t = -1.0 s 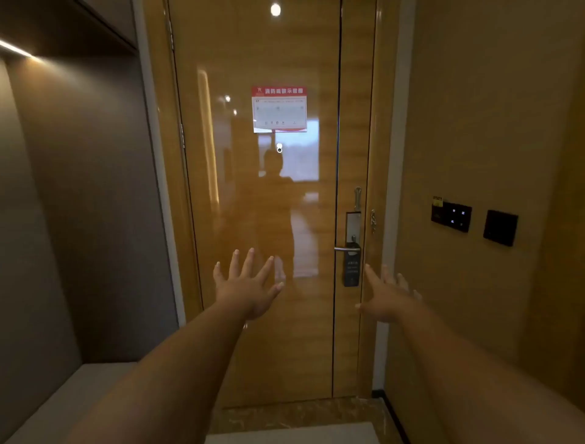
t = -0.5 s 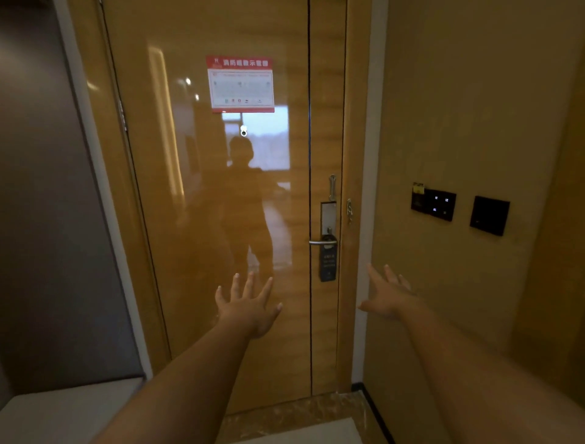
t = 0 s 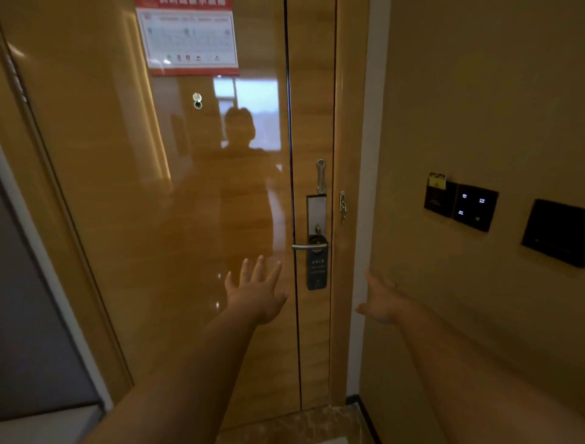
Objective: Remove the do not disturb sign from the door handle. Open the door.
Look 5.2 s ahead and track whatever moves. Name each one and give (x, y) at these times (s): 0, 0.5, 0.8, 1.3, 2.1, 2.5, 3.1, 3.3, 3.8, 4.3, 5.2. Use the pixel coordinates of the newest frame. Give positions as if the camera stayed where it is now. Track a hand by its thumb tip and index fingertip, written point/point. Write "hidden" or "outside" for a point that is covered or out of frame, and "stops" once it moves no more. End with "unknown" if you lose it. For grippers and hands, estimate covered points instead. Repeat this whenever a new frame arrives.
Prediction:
dark blue do not disturb sign: (316, 265) (316, 265) (316, 265) (316, 270) (320, 291) (350, 282) (368, 276) (363, 275) (351, 352) (277, 442) outside
glossy wooden door with lever handles: (206, 201) (206, 201) (206, 201) (206, 201) (206, 201) (269, 223) (274, 227) (267, 226) (256, 251) (117, 329) outside
left hand: (289, 288)/(279, 257) (302, 258)/(297, 238) (305, 253)/(303, 233) (302, 250)/(306, 241) (322, 246)/(310, 251) (324, 249)/(321, 261) (330, 273)/(320, 288) (331, 293)/(317, 304) (306, 384)/(281, 365) outside unknown
right hand: (353, 305)/(367, 265) (334, 272)/(349, 251) (322, 265)/(325, 260) (317, 261)/(319, 260) (311, 274)/(314, 276) (349, 264)/(346, 269) (372, 247)/(362, 258) (366, 247)/(357, 257) (332, 301)/(327, 310) (233, 396)/(241, 419) outside

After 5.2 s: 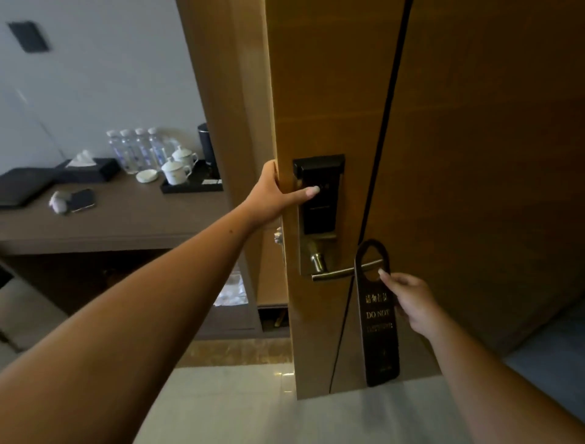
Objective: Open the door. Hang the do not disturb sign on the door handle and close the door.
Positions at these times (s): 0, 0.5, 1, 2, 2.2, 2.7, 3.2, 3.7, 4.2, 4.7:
dark blue do not disturb sign: (377, 316) (297, 301) (322, 298) hidden hidden hidden hidden hidden hidden hidden
glossy wooden door with lever handles: (420, 197) (386, 200) (404, 204) outside outside outside outside outside outside outside
left hand: (315, 191)/(290, 162) (309, 191)/(284, 163) (321, 209)/(290, 173) outside outside outside unknown
right hand: (380, 273)/(376, 284) (313, 284)/(314, 289) (344, 295)/(348, 288) outside outside unknown

